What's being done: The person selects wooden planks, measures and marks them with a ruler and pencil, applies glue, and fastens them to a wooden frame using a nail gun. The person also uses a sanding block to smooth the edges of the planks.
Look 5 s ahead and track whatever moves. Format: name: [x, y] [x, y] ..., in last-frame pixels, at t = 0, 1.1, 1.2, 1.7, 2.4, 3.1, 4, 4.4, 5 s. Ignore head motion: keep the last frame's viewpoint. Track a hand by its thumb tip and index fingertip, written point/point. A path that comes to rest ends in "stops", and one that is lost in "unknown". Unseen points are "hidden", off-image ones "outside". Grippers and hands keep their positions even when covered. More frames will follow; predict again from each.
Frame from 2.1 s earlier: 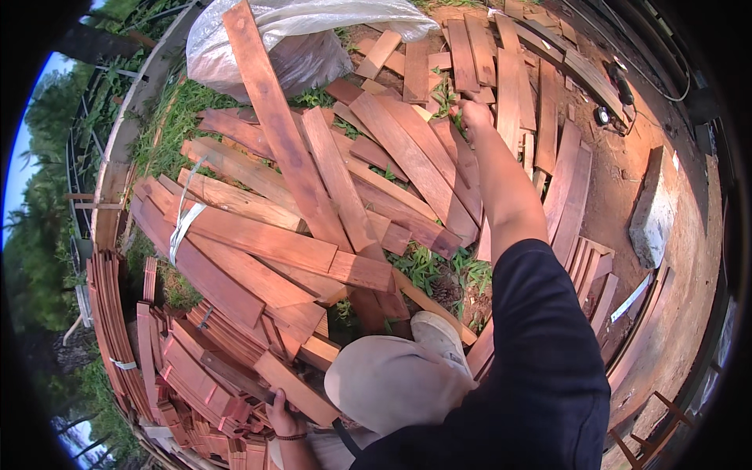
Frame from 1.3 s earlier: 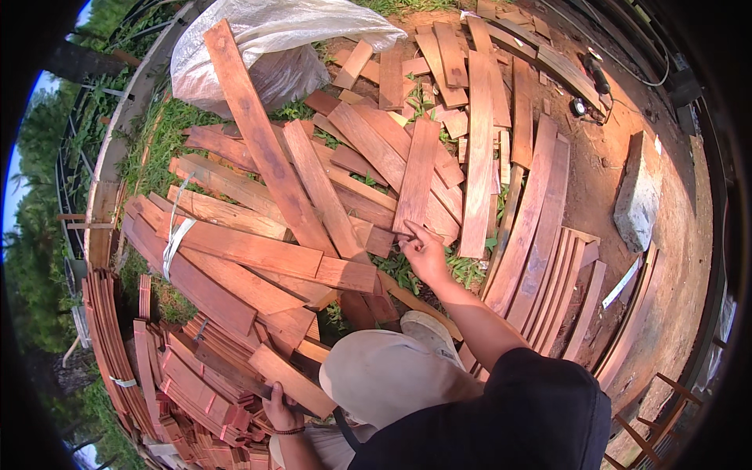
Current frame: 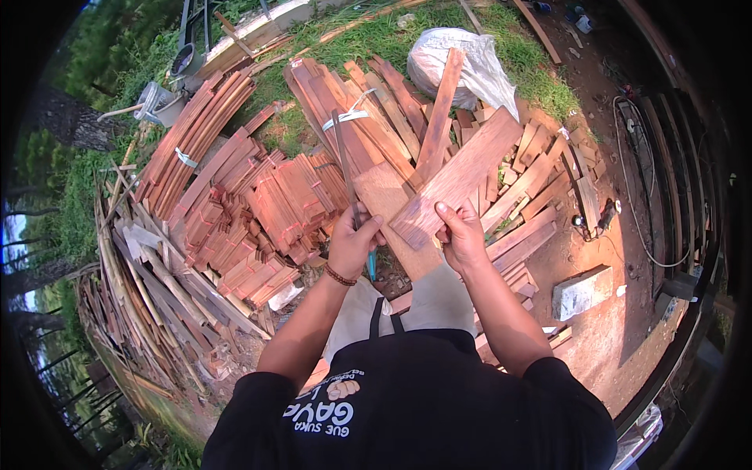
short orange-brown wooden plank: [394, 217] [464, 384] [476, 386] [521, 458] [613, 451] [654, 426] [708, 323] [720, 283] hidden
longer reddish wooden plank: [456, 179] [523, 406] [526, 412] [562, 449] [628, 458] [664, 430] [716, 326] hidden hidden
metal square ruler with teal handle: [348, 176] [518, 335] [524, 352] [557, 428] [638, 430] [673, 406] [719, 299] hidden hidden
left hand: [379, 215]/[378, 211] [483, 358]/[477, 355] [489, 372]/[483, 369] [550, 436]/[544, 433] [627, 439]/[629, 434] [663, 417]/[667, 411] [715, 311]/[713, 307] [726, 268]/[724, 265] unknown
right hand: [439, 204]/[442, 193] [484, 401]/[483, 397] [487, 409]/[487, 404] [542, 443]/[540, 437] [618, 449]/[618, 443] [657, 422]/[656, 420] [711, 321]/[710, 319] [725, 278]/[724, 276] unknown

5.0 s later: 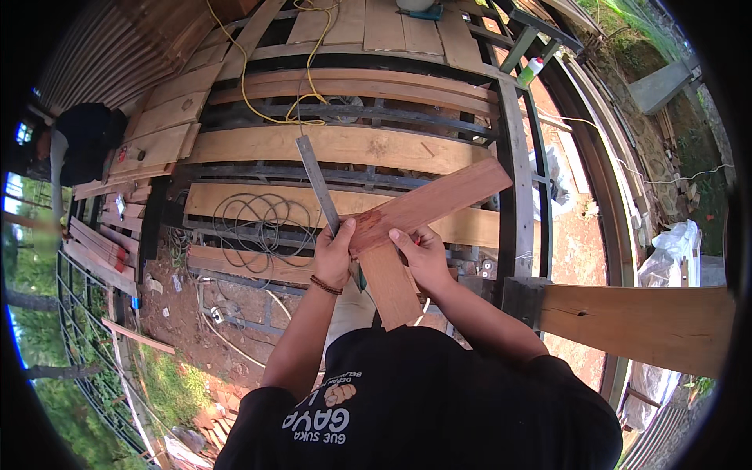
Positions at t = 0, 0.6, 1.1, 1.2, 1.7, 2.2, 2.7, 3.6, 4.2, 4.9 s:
short orange-brown wooden plank: [387, 276] [364, 152] [419, 84] [423, 67] [452, 40] [460, 1] outside outside outside outside
longer reddish wooden plank: [428, 203] [394, 65] [455, 17] [458, 0] outside outside outside outside hidden hidden
metal square ruler with teal handle: [322, 190] [303, 81] [358, 20] [359, 6] outside outside outside outside outside outside
left hand: [351, 220]/[357, 218] [325, 100]/[328, 107] [383, 39]/[386, 46] [384, 25]/[386, 31] [411, 3]/[413, 9] outside outside outside outside outside
right hand: [393, 234]/[391, 228] [504, 224]/[509, 229] [533, 215]/[531, 220] [536, 190]/[534, 195] [478, 28]/[470, 36] outside outside/[481, 6] [509, 20]/[509, 27] outside outside

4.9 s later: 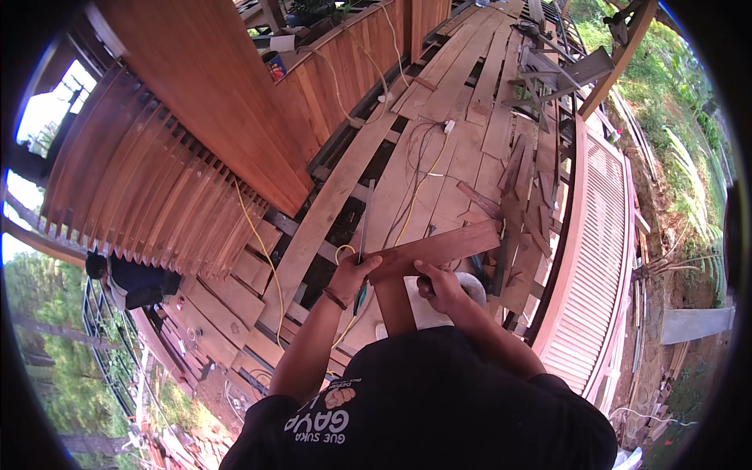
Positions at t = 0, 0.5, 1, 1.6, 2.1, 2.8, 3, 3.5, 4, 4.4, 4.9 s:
short orange-brown wooden plank: [394, 301] [443, 159] [489, 104] [530, 84] [576, 114] [583, 124] [583, 119] [577, 129] stops
longer reddish wooden plank: [435, 250] [484, 128] [532, 111] [573, 177] [574, 181] [583, 166] stops
metal square ruler with teal handle: [365, 229] [423, 118] [477, 91] [524, 79] [574, 107] [583, 130] [578, 122] [571, 116] [590, 116] [622, 135] [623, 128]
left hand: [380, 257]/[379, 260] [429, 139]/[428, 144] [479, 106]/[477, 107] [523, 84]/[523, 85] [571, 111]/[571, 112] [576, 125]/[576, 127] [578, 122]/[576, 125] [572, 119]/[569, 120] [592, 119]/[591, 119] [617, 136]/[614, 133] [615, 124]/[613, 123]
right hand: [418, 263]/[420, 265] [463, 146]/[458, 153] [519, 119]/[516, 122] [570, 177]/[565, 178] [572, 185]/[568, 185] [584, 142]/[580, 143] [586, 138]/[582, 138] [560, 127]/[557, 128] [576, 142]/[574, 145] [566, 129]/[563, 130] [573, 122]/[570, 122]

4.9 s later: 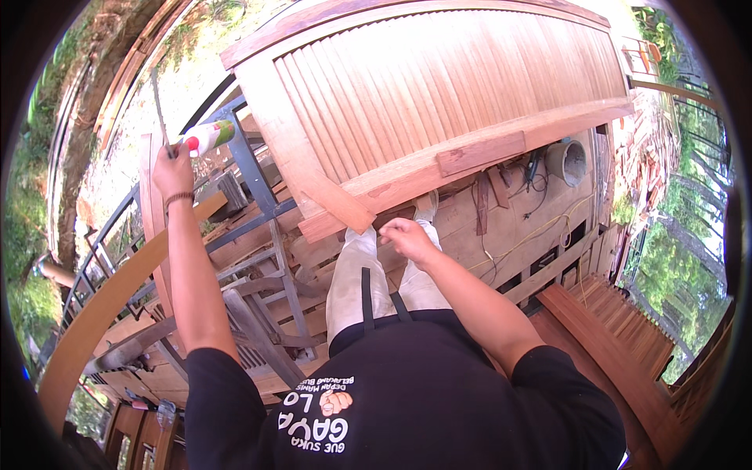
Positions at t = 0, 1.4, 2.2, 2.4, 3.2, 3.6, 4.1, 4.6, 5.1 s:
metal square ruler with teal handle: [162, 120] [322, 212] [322, 204] [322, 203] [319, 194] [318, 204] [307, 212] [286, 208] [265, 220]
white and green glue bottle with red nozzle: [207, 137] [344, 157] [326, 159] [324, 160] [330, 149] [339, 158] [354, 158] [382, 170] [376, 180]
left hand: [183, 145]/[178, 149] [355, 209]/[357, 204] [351, 199]/[353, 195] [352, 198]/[354, 193] [348, 192]/[352, 186] [348, 203]/[350, 201] [338, 208]/[338, 208] [318, 210]/[316, 209] [305, 220]/[305, 219]
right hand: [381, 230]/[381, 234] [331, 164]/[344, 140] [314, 172]/[324, 145] [313, 171]/[322, 145] [321, 155]/[331, 131] [330, 163]/[343, 139] [348, 155]/[363, 136] [394, 151]/[394, 158] [391, 160]/[384, 167]

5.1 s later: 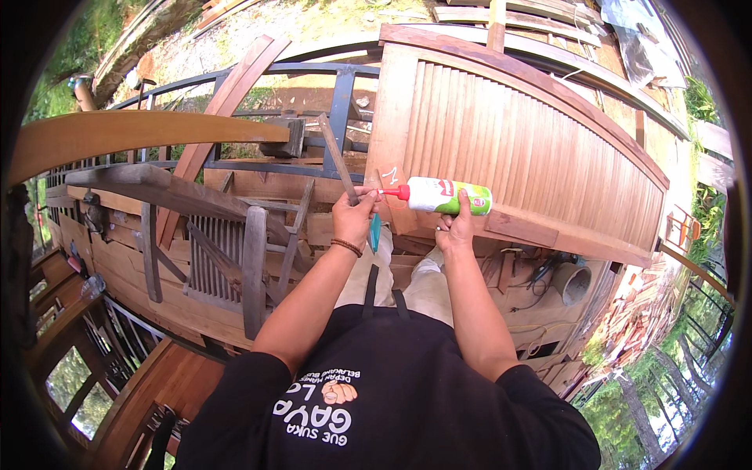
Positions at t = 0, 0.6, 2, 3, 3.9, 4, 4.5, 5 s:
short orange-brown wooden plank: [396, 203] [396, 203] [396, 203] [388, 193] [522, 315] [520, 337] [476, 426] [442, 465]
longer reddish wooden plank: [523, 229] [523, 229] [523, 229] [518, 240] [523, 361] [518, 390] [437, 447] outside
metal square ruler with teal handle: [342, 170] [376, 171] [342, 197] [361, 169] [553, 272] [558, 305] [508, 428] [457, 466]
white and green glue bottle with red nozzle: [447, 196] [441, 205] [400, 103] [400, 103] [400, 103] [400, 103] hidden hidden
left hand: [374, 192]/[374, 190] [379, 205]/[379, 202] [361, 205]/[361, 209] [388, 193]/[365, 191] [518, 303]/[531, 292] [519, 324]/[532, 314] [486, 427]/[490, 425] [444, 463]/[444, 461]
right hand: [465, 189]/[455, 192] [459, 195]/[446, 200] [425, 209]/[428, 205] [517, 263]/[535, 243] [497, 381]/[537, 372] [491, 402]/[527, 405] [417, 447]/[431, 458] outside

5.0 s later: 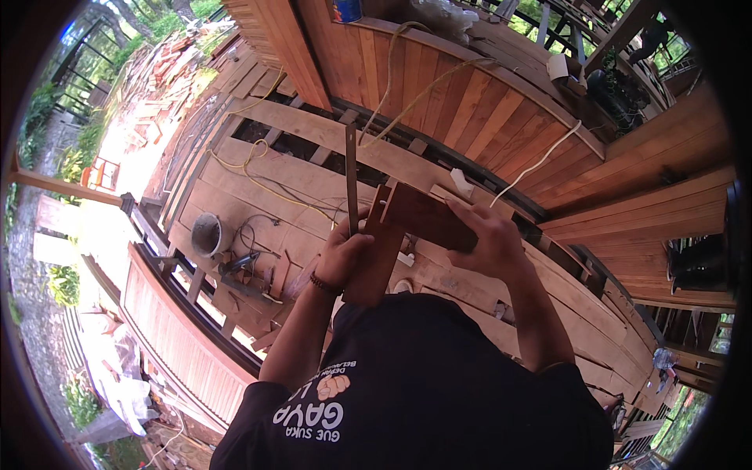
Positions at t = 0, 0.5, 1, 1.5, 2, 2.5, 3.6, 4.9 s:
short orange-brown wooden plank: [374, 251] [371, 137] [371, 89] [416, 78] [505, 99] stops
longer reddish wooden plank: [431, 219] [427, 121] [430, 79] [475, 73] [540, 106] [541, 106] [533, 107] [533, 105]
metal square ruler with teal handle: [351, 188] [366, 85] [375, 48] [411, 45] [497, 80] [499, 82] [489, 87] [488, 83]
left hand: [371, 238]/[375, 210] [373, 116]/[383, 112] [381, 67]/[382, 71] [424, 57]/[423, 62] [506, 88]/[505, 92] [505, 94]/[501, 99] [501, 97]/[496, 104] [501, 95]/[495, 103]
right hand: [454, 252]/[451, 199] [430, 151]/[438, 107] [427, 93]/[450, 62] [467, 91]/[461, 95] [519, 101]/[517, 104] [520, 99]/[521, 103] [533, 111]/[532, 93] [533, 111]/[532, 91]

